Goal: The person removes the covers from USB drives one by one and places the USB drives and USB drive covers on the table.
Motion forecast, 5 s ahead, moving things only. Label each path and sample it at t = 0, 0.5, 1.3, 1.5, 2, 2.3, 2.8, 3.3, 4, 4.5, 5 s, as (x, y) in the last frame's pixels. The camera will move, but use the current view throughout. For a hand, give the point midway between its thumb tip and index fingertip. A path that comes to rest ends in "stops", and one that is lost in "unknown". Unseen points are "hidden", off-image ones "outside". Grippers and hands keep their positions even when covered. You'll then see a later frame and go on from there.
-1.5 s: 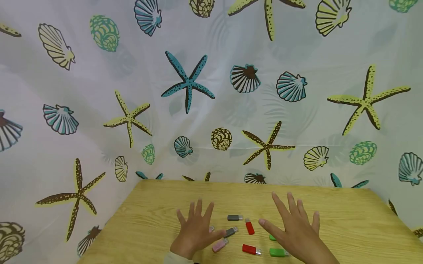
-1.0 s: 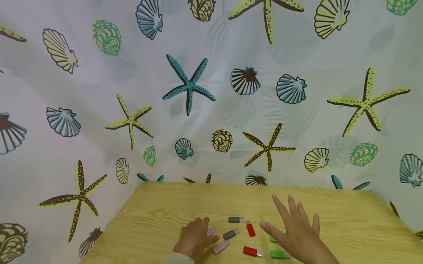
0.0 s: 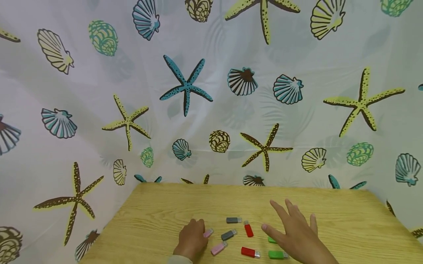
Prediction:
pink USB drive: (207, 235) (207, 234) (214, 228) (217, 229) (227, 235) (233, 243) (239, 249) stops
clear USB cover: (211, 232) (211, 231) (220, 225) (224, 226) (236, 233) (244, 241) (251, 247) (251, 248) (251, 251) stops
left hand: (207, 231) (207, 229) (214, 226) (219, 226) (230, 232) (234, 240) (239, 244) (241, 245) (246, 247) stops
right hand: (264, 208) (266, 214) (264, 220) (262, 222) (256, 231) (252, 239) (248, 245) stops

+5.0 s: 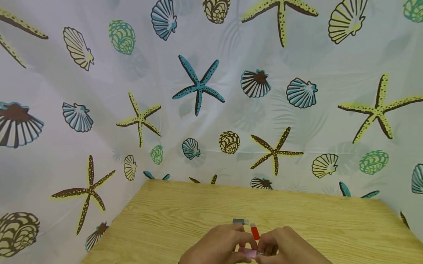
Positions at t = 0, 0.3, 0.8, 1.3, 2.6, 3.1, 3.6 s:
pink USB drive: (249, 253) (249, 253) (248, 255) (249, 257) (245, 253) (234, 242) (222, 231)
clear USB cover: (260, 254) (259, 254) hidden hidden hidden (267, 247) (286, 236)
left hand: (253, 248) (253, 249) (253, 250) (253, 250) (248, 248) (238, 238) (224, 228)
right hand: (255, 250) (255, 251) (255, 250) (254, 252) (258, 253) (263, 246) (283, 232)

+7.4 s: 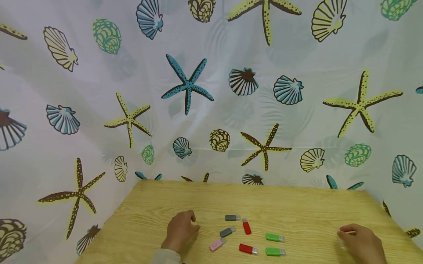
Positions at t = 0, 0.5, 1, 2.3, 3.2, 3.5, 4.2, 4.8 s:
pink USB drive: (216, 245) (216, 245) (219, 243) (226, 242) (241, 256) (241, 257) (242, 257) (244, 261)
clear USB cover: (223, 241) (223, 241) (223, 240) (231, 240) (252, 254) (251, 256) (252, 258) (253, 262)
left hand: (199, 220) (216, 232) (219, 236) (228, 236) (247, 249) (247, 250) (246, 252) (248, 257)
right hand: (332, 227) (313, 221) (286, 222) (259, 240) (250, 249) (247, 252) (247, 255) (248, 261)

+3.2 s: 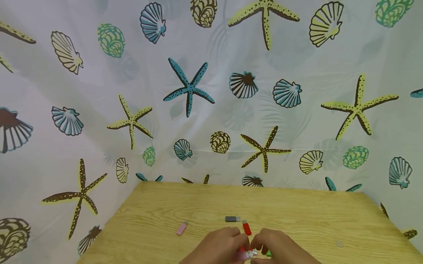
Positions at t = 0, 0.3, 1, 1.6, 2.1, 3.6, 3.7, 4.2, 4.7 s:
pink USB drive: (241, 256) (242, 257) (243, 257) (244, 260) (244, 260) (227, 243) (224, 240) (207, 232) (188, 228)
clear USB cover: (252, 254) (251, 256) (252, 257) (254, 261) (253, 260) (274, 241) (276, 240) (292, 235) (319, 243)
left hand: (247, 249) (247, 249) (246, 252) (248, 257) (249, 254) (231, 239) (229, 236) (210, 228) (191, 225)
right hand: (250, 249) (247, 252) (247, 255) (248, 261) (248, 259) (268, 241) (270, 238) (286, 232) (311, 239)

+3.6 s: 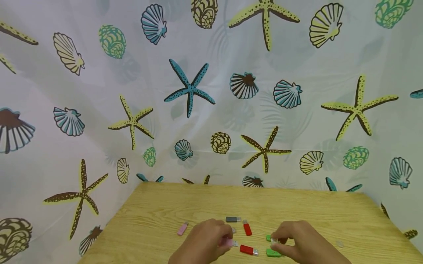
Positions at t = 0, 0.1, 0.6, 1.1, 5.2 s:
pink USB drive: (227, 243) (225, 240) (207, 232) (189, 228) hidden
clear USB cover: (275, 241) (277, 240) (292, 236) (319, 243) hidden
left hand: (232, 239) (229, 236) (210, 228) (192, 225) (205, 226)
right hand: (268, 241) (271, 238) (286, 233) (311, 239) unknown

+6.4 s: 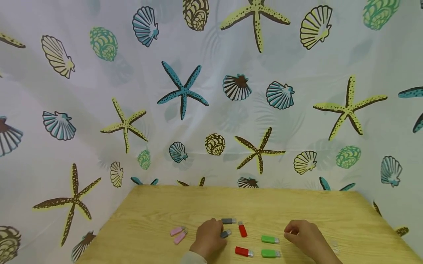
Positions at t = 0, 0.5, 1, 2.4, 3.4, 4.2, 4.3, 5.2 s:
gray USB drive: (225, 235) (225, 233) (229, 236) (236, 244) (236, 245) stops
clear USB cover: (229, 232) (229, 232) (235, 235) (246, 245) (246, 245) (246, 245) (246, 245) (247, 249)
left hand: (223, 231) (223, 229) (230, 232) (239, 239) (241, 241) (241, 241) (242, 241) (241, 244)
right hand: (281, 229) (259, 238) (254, 238) (241, 243) (241, 242) (243, 243) stops

